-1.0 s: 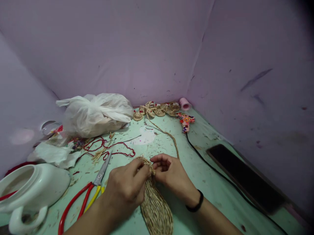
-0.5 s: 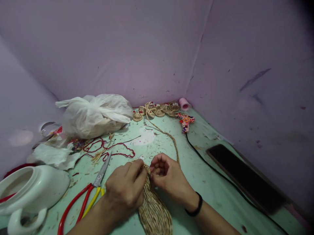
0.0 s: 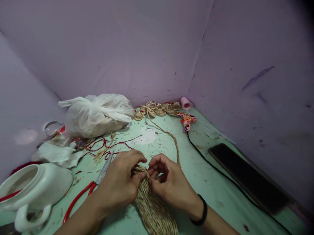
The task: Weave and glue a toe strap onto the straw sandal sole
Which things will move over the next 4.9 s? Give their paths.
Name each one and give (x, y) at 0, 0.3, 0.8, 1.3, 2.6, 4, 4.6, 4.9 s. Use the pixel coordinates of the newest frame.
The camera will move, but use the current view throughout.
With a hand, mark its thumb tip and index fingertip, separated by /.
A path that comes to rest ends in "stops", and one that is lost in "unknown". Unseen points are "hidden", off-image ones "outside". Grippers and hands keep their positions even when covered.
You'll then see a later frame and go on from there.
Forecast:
left hand: (142, 171)/(147, 168) (143, 175)/(148, 177) (140, 177)/(146, 176) (142, 178)/(147, 178) (144, 176)/(149, 177) (143, 178)/(150, 179) (145, 176)/(150, 183) (139, 179)/(147, 179)
right hand: (151, 180)/(149, 168) (151, 180)/(150, 168) (150, 178)/(155, 171) (152, 179)/(150, 180) (151, 180)/(152, 179) (154, 178)/(159, 171) (150, 179)/(158, 171) (148, 182)/(155, 178)

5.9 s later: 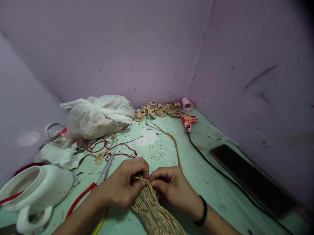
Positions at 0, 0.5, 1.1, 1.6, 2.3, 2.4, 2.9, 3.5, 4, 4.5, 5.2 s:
woven straw sandal sole: (154, 213) (146, 223) (144, 227) (144, 233) (147, 231) (147, 230) (147, 231) outside (147, 234) outside (152, 232)
left hand: (141, 184)/(145, 183) (143, 195)/(146, 197) (144, 195)/(144, 194) (143, 198)/(144, 195) (142, 197)/(147, 193) (142, 195)/(146, 193) (141, 194)/(143, 198) (139, 200)/(148, 201) (141, 197)/(150, 196) (146, 194)/(157, 180) (131, 202)/(134, 187)
right hand: (151, 185)/(148, 188) (150, 192)/(147, 201) (152, 198)/(150, 204) (152, 201)/(153, 206) (152, 196)/(152, 195) (151, 195)/(151, 195) (150, 195)/(149, 201) (158, 200)/(155, 202) (158, 196)/(153, 196) (157, 193)/(155, 185) (152, 192)/(151, 181)

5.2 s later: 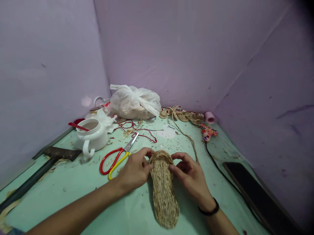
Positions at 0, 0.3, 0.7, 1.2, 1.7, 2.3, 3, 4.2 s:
woven straw sandal sole: (164, 190) (166, 187) (166, 184) (166, 183) (167, 185) (166, 189) (171, 195) (170, 201)
left hand: (152, 166)/(155, 157) (156, 161)/(157, 155) (152, 162)/(155, 156) (153, 164)/(155, 165) (151, 163)/(155, 164) (152, 163)/(159, 165) (161, 172)/(169, 165) (157, 178)/(158, 181)
right hand: (169, 166)/(169, 159) (174, 164)/(174, 159) (175, 163)/(174, 161) (174, 161)/(170, 155) (173, 163)/(172, 160) (174, 157)/(175, 156) (171, 172)/(168, 170) (165, 178)/(165, 173)

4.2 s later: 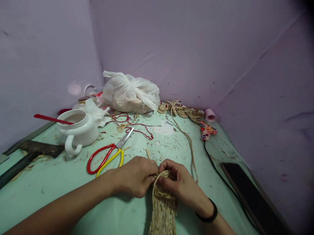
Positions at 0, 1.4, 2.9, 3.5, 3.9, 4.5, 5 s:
woven straw sandal sole: (164, 208) (162, 209) (160, 195) (155, 201) (155, 204) (153, 206) (156, 203)
left hand: (151, 180)/(152, 184) (148, 184)/(156, 178) (143, 159)/(149, 154) (163, 167)/(162, 168) (163, 167)/(162, 167) (163, 168)/(162, 168) (161, 152)/(161, 155)
right hand: (160, 181)/(160, 175) (180, 199)/(180, 186) (169, 168)/(165, 164) (167, 173)/(163, 173) (165, 175)/(164, 179) (165, 179)/(165, 184) (166, 176)/(167, 176)

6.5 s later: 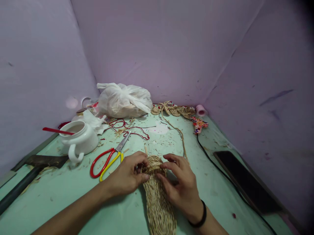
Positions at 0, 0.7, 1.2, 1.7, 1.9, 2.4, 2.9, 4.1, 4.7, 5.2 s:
woven straw sandal sole: (157, 198) (157, 200) (159, 198) (157, 191) (158, 194) (159, 198) (159, 198) (160, 200) (162, 197) (164, 197)
left hand: (149, 177)/(148, 173) (148, 182)/(149, 176) (150, 179)/(153, 158) (144, 173)/(154, 172) (143, 175)/(149, 181) (140, 177)/(146, 180) (142, 176)/(150, 179) (146, 175)/(150, 178) (150, 175)/(152, 180) (152, 173)/(155, 173)
right hand: (163, 173)/(161, 168) (165, 174)/(157, 169) (169, 174)/(164, 168) (167, 172)/(165, 166) (167, 172)/(165, 168) (166, 173)/(163, 169) (166, 174)/(163, 170) (169, 176)/(163, 174) (171, 173)/(168, 166) (173, 171)/(167, 169)

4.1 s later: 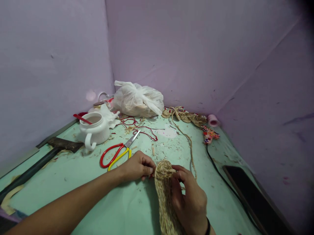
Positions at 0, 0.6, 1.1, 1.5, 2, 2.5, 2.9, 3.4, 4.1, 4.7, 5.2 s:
woven straw sandal sole: (165, 200) (168, 198) (169, 198) (172, 199) (171, 197) (172, 202) (168, 211) (170, 211) (169, 210) (170, 202) (167, 203)
left hand: (154, 174)/(156, 177) (158, 174)/(159, 179) (159, 172)/(161, 174) (158, 180)/(167, 171) (163, 171)/(161, 164) (162, 180)/(162, 170) (159, 191)/(157, 185) (162, 190)/(157, 184) (164, 187)/(157, 180) (165, 177)/(161, 171) (159, 178)/(157, 170)
right hand: (176, 178)/(171, 176) (179, 176)/(178, 168) (181, 175)/(175, 172) (184, 173)/(178, 170) (183, 179)/(186, 167) (181, 190)/(185, 179) (176, 203)/(179, 189) (178, 201)/(185, 197) (186, 198)/(182, 193) (183, 182)/(179, 178) (178, 183)/(177, 183)

